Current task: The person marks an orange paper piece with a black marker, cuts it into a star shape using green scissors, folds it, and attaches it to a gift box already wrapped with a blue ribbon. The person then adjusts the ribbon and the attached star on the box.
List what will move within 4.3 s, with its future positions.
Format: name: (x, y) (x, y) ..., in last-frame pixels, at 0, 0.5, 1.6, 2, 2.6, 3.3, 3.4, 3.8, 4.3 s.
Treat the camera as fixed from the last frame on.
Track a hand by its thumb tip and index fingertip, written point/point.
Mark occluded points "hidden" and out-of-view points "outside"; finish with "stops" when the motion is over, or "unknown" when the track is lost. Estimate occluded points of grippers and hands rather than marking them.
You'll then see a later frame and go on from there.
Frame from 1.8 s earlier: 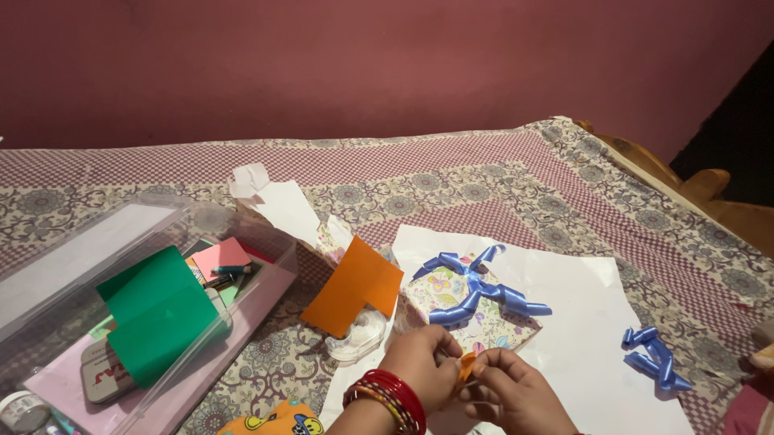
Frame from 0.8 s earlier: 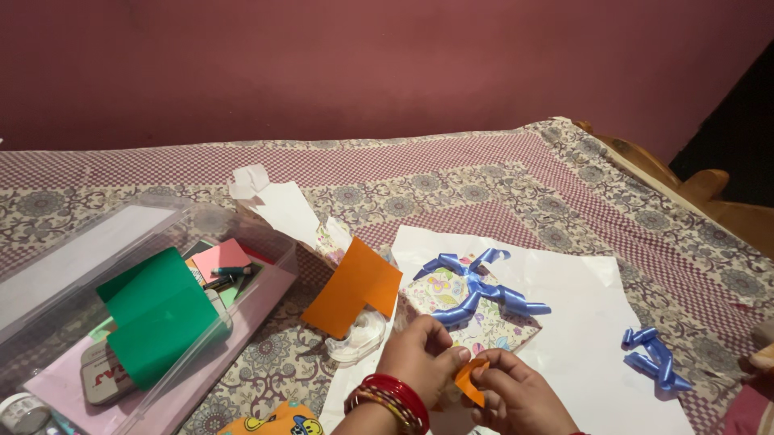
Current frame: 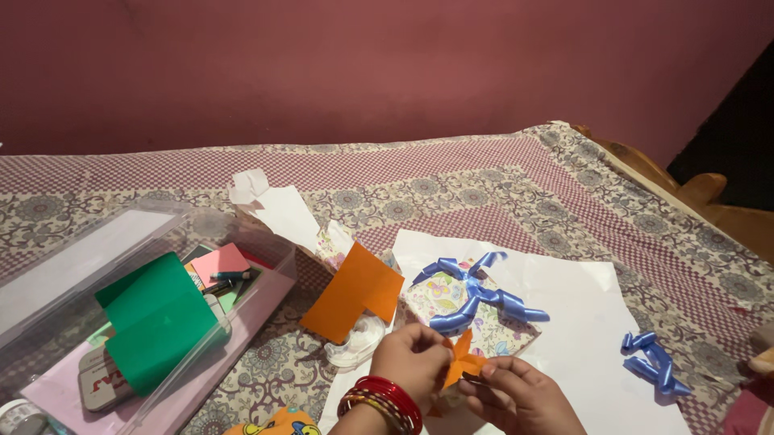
orange paper star cutout: (461, 361) (461, 363) (467, 368) (471, 368) (474, 351) (470, 342) stops
left hand: (449, 351)/(447, 350) (448, 349)/(443, 346) (451, 356)/(444, 346) (455, 373)/(455, 355) (466, 365)/(459, 335) (461, 365)/(464, 350) (456, 360)/(464, 342) (446, 365)/(457, 330) (445, 359)/(459, 330)
right hand: (491, 365)/(486, 369) (475, 378)/(477, 379) (484, 367)/(479, 372) (489, 366)/(482, 370) (489, 364)/(499, 355) (481, 367)/(481, 341) (481, 369)/(479, 340) (482, 371)/(477, 339) (479, 378)/(470, 353)

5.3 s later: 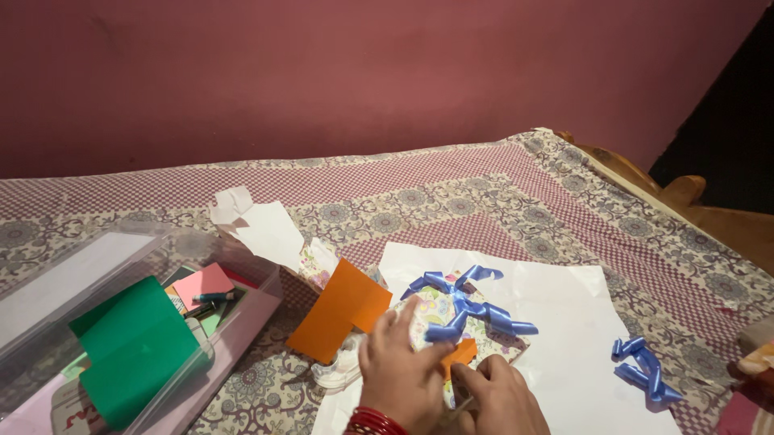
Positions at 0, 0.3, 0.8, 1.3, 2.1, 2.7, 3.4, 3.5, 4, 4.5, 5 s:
clear tape dispenser: (339, 365) (339, 365) (339, 365) (358, 344) (457, 336) (478, 334) (469, 355) (467, 356) (467, 363) (468, 366) (474, 359)
left hand: (432, 365)/(444, 345) (391, 332)/(389, 326) (356, 333)/(345, 322) (359, 373)/(329, 331) (442, 374)/(440, 340) (476, 383)/(472, 367) (453, 368)/(441, 375) (451, 370)/(439, 381) (451, 363)/(450, 380) (436, 342)/(435, 364) (438, 361)/(435, 362)
right hand: (472, 414)/(454, 361) (465, 412)/(456, 360) (465, 412)/(455, 357) (467, 401)/(453, 357) (466, 353)/(458, 383) (486, 341)/(467, 364) (482, 352)/(463, 371) (480, 352)/(463, 372) (482, 352)/(463, 376) (484, 346)/(458, 385) (488, 341)/(461, 386)

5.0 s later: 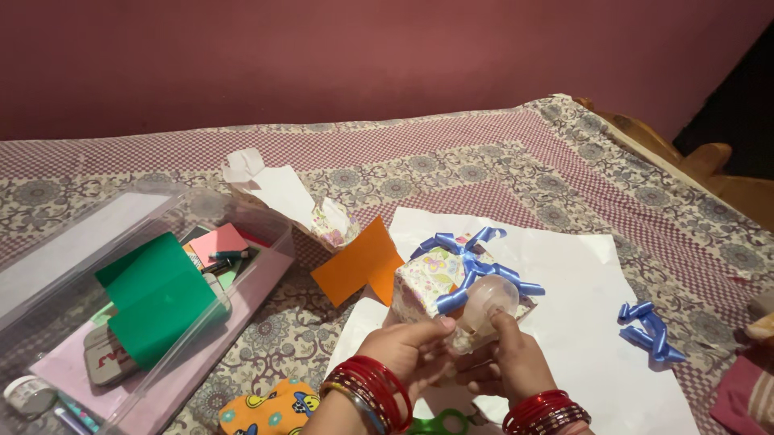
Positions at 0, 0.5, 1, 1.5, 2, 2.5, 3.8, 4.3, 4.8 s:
orange paper star cutout: (460, 314) (460, 314) (460, 314) (460, 314) (461, 316) (461, 318) (478, 326) (484, 322) (515, 296)
floral gift box with blue ribbon: (463, 285) (463, 285) (463, 285) (463, 285) (463, 285) (463, 285) (465, 297) (461, 288) (470, 306)
clear tape dispenser: (485, 311) (490, 309) (489, 309) (490, 310) (488, 310) (418, 337) hidden hidden hidden
left hand: (447, 322)/(444, 324) (452, 324)/(453, 335) (449, 332)/(446, 340) (449, 332)/(447, 340) (459, 325)/(430, 307) (393, 338)/(359, 293) (432, 323)/(406, 269) (417, 302)/(390, 249) (450, 332)/(426, 295)
right hand: (496, 306)/(468, 349) (506, 306)/(471, 339) (505, 305)/(472, 337) (507, 306)/(473, 338) (501, 309)/(471, 342) (469, 327)/(466, 333) (478, 354)/(481, 333) (491, 344)/(494, 331) (529, 323)/(522, 307)

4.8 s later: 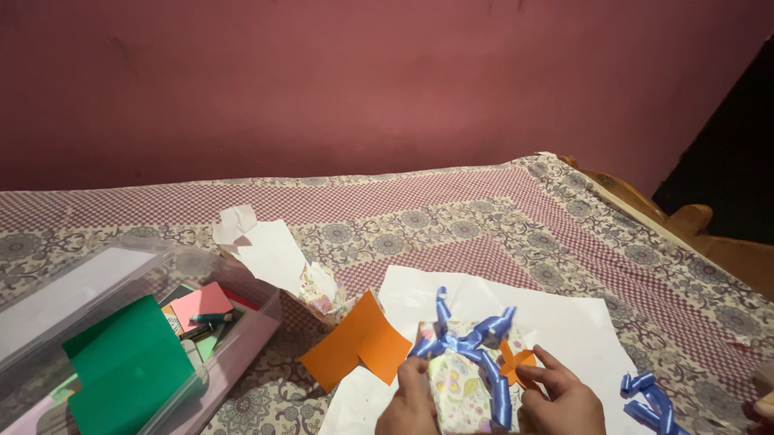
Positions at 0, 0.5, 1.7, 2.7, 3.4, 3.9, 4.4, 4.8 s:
orange paper star cutout: (515, 365) (529, 373) (458, 386) (456, 386) (463, 387) (461, 380) (458, 385) (457, 391)
floral gift box with blue ribbon: (467, 372) (467, 372) (485, 380) stops
left hand: (445, 402)/(419, 359) (439, 407)/(403, 346) (434, 378)/(409, 334) (443, 391)/(432, 344) (460, 387)/(457, 392) (459, 390)/(446, 407) (453, 395)/(440, 408) (456, 401)/(431, 413)
right hand: (530, 392)/(522, 372) (543, 389)/(541, 379) (475, 409)/(471, 381) (467, 412)/(463, 381) (464, 416)/(462, 379) stops

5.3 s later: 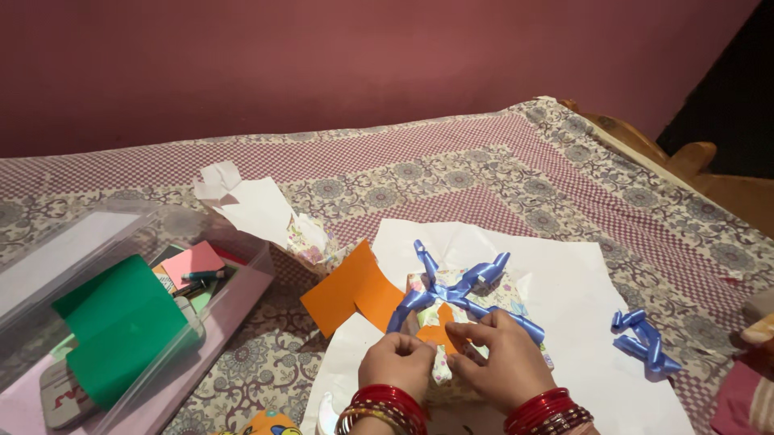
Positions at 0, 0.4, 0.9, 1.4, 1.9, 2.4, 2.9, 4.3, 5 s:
left hand: (432, 344)/(421, 359) (424, 341)/(417, 348) (445, 341)/(435, 360) (446, 344)/(410, 318) (451, 346)/(411, 326) (445, 356)/(433, 366) (438, 362)/(427, 377) (428, 338)/(428, 311) (432, 238)/(431, 184)
right hand: (447, 359)/(452, 327) (447, 359)/(451, 326) (448, 360)/(450, 327) (455, 342)/(453, 332) (450, 340)/(458, 337) (449, 340)/(457, 338) (451, 342)/(458, 338) (490, 343)/(477, 318) (443, 245)/(444, 197)

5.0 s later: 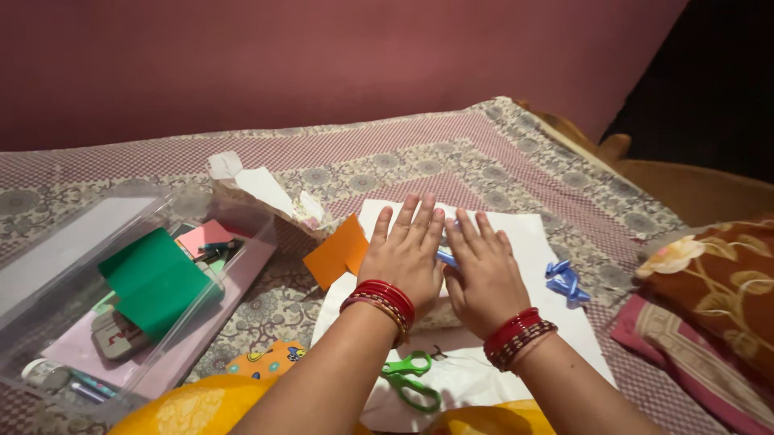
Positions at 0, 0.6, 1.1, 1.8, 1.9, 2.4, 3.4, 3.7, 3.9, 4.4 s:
floral gift box with blue ribbon: (440, 302) (440, 302) (440, 302) (440, 302) (440, 302) (440, 302) (469, 355) (465, 352) (459, 344) (457, 362)
left hand: (438, 261)/(436, 209) (431, 241)/(436, 201) (445, 232)/(443, 191) (471, 263)/(466, 229) (470, 270)/(465, 236) (438, 269)/(413, 240) (422, 373)/(411, 377) (430, 408)/(433, 402) (417, 390)/(413, 385) (404, 423)/(392, 385)
right hand: (448, 268)/(450, 222) (449, 250)/(443, 211) (459, 239)/(449, 204) (485, 274)/(480, 238) (492, 282)/(490, 249) (529, 305)/(527, 275) (534, 369)/(545, 364) (525, 379)/(527, 369) (519, 382)/(521, 370) (512, 417)/(516, 399)

